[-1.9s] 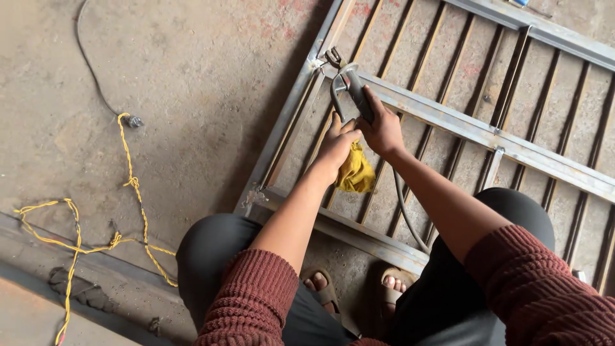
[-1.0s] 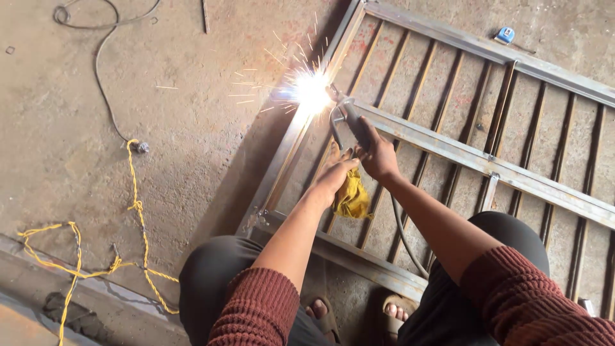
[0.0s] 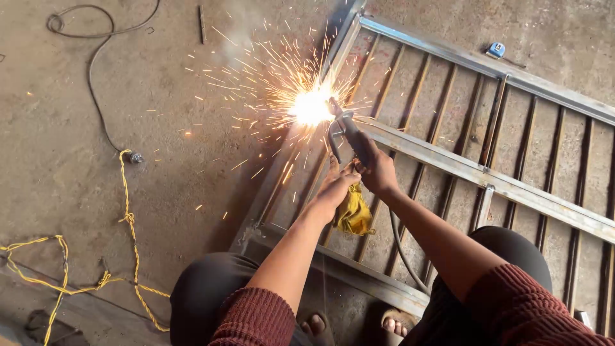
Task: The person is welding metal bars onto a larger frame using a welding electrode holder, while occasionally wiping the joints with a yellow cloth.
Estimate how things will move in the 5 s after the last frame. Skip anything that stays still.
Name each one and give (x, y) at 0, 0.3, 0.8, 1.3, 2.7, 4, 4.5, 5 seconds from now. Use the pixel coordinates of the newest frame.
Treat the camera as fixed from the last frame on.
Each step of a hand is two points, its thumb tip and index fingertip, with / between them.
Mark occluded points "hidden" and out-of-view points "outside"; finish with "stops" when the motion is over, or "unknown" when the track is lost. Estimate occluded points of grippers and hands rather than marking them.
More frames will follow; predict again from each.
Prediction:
welding electrode holder: (353, 135) (351, 133) (351, 133) (349, 135) (349, 136) (354, 132) (299, 175) (286, 188)
yellow cloth: (354, 213) (352, 213) (349, 214) (348, 213) (349, 214) (351, 222) (348, 242) (340, 253)
left hand: (359, 176)/(347, 160) (358, 177)/(334, 154) (356, 178)/(331, 154) (355, 177)/(330, 155) (355, 178)/(329, 155) (360, 183)/(335, 158) (325, 190)/(332, 197) (319, 206)/(330, 209)
right hand: (357, 162)/(362, 130) (356, 162)/(362, 131) (353, 161)/(362, 131) (353, 162)/(361, 130) (353, 162)/(360, 132) (357, 162)/(367, 133) (328, 200)/(311, 169) (313, 203)/(292, 180)

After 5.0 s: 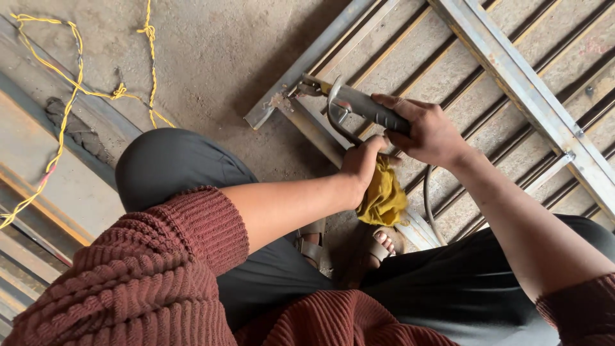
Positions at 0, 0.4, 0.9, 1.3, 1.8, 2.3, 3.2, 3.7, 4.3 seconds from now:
left hand: (386, 140)/(395, 147) (382, 144)/(388, 149) (379, 144)/(386, 152) (381, 146)/(388, 156) (376, 147)/(383, 155) stops
right hand: (382, 133)/(372, 97) (381, 135)/(370, 98) (380, 134)/(366, 98) (392, 141)/(378, 107) (381, 135)/(370, 100) stops

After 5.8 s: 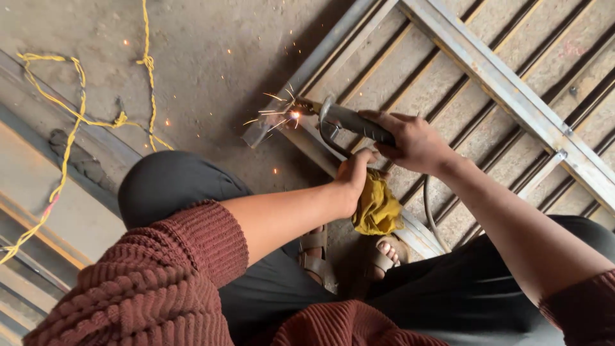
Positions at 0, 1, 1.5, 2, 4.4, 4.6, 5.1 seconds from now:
welding electrode holder: (350, 121) hidden hidden hidden outside stops
yellow cloth: (377, 207) (379, 256) (366, 251) (352, 245) (384, 75) (430, 79) (425, 102)
rectangular steel shutter frame with crossbar: (520, 191) (520, 191) (520, 191) (520, 191) (503, 320) (504, 306) (460, 275)
rectangular steel shutter frame with crossbar: (594, 101) (594, 101) (594, 101) (594, 101) outside outside outside
left hand: (373, 153)/(380, 162) (392, 251)/(409, 213) (391, 268)/(399, 264) (353, 252)/(377, 245) (383, 105)/(374, 93) (417, 108)/(412, 89) (411, 119)/(424, 87)
right hand: (376, 146)/(361, 108) outside unknown

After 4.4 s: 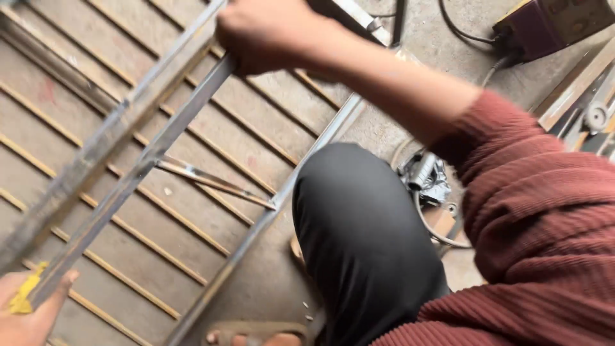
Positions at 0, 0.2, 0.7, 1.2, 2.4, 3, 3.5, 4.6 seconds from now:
yellow cloth: (27, 290) (30, 231) (67, 218) hidden (223, 307) (223, 311) (229, 310) (198, 309)
rectangular steel shutter frame with crossbar: (213, 183) (214, 166) (219, 177) hidden (217, 176) (212, 176) (219, 175) (208, 173)
rectangular steel shutter frame with crossbar: (62, 60) (79, 51) (67, 49) (57, 34) (105, 82) (67, 71) (72, 64) (91, 70)
left hand: (68, 275)/(58, 285) (72, 230)/(52, 239) (91, 224)/(48, 225) unknown
right hand: (248, 48)/(249, 42) (215, 38)/(211, 29) (190, 70)/(187, 60) outside (226, 78)/(208, 63) (186, 41)/(164, 29) (190, 91)/(141, 95) (231, 126)/(209, 97)

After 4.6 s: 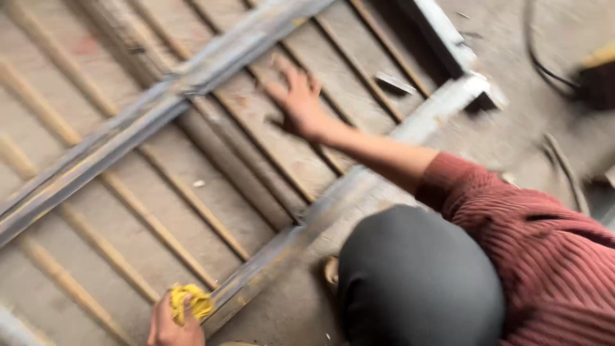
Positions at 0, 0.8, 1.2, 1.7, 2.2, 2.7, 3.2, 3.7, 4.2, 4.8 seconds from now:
welding electrode holder: (520, 185) (520, 185) (484, 212) (496, 195) (523, 139) (505, 128) (499, 125) (495, 125) stops
yellow cloth: (192, 302) (208, 291) (210, 254) (348, 179) (346, 158) (439, 135) (431, 161) (426, 164) stops
rectangular steel shutter frame with crossbar: (245, 159) (296, 172) stops
left hand: (194, 292)/(181, 284) (210, 285)/(202, 290) (214, 248)/(204, 246) (354, 181)/(339, 155) (341, 159)/(346, 148) (463, 96)/(450, 98) (457, 131)/(448, 144) (450, 132)/(443, 146) stops
right hand: (268, 118)/(255, 85) (348, 221)/(340, 206) (458, 203)/(474, 197) (478, 200)/(514, 189) (523, 126)/(509, 126) (465, 134)/(523, 111) (456, 138)/(504, 107) (450, 141)/(497, 108) stops

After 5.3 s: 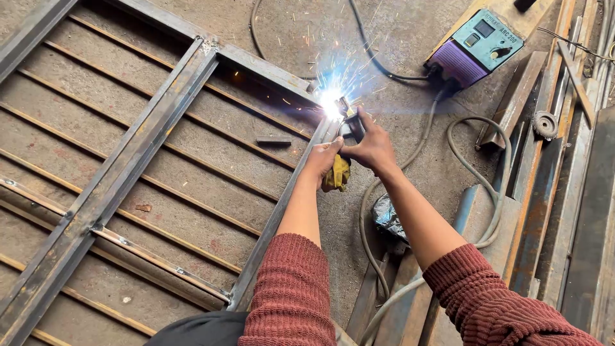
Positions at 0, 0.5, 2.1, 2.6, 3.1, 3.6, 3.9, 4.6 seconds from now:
welding electrode holder: (353, 125) (355, 129) hidden outside outside outside outside outside
yellow cloth: (337, 173) (342, 175) hidden outside outside outside outside outside
left hand: (341, 139)/(345, 150) (343, 140)/(345, 150) outside outside outside outside outside outside

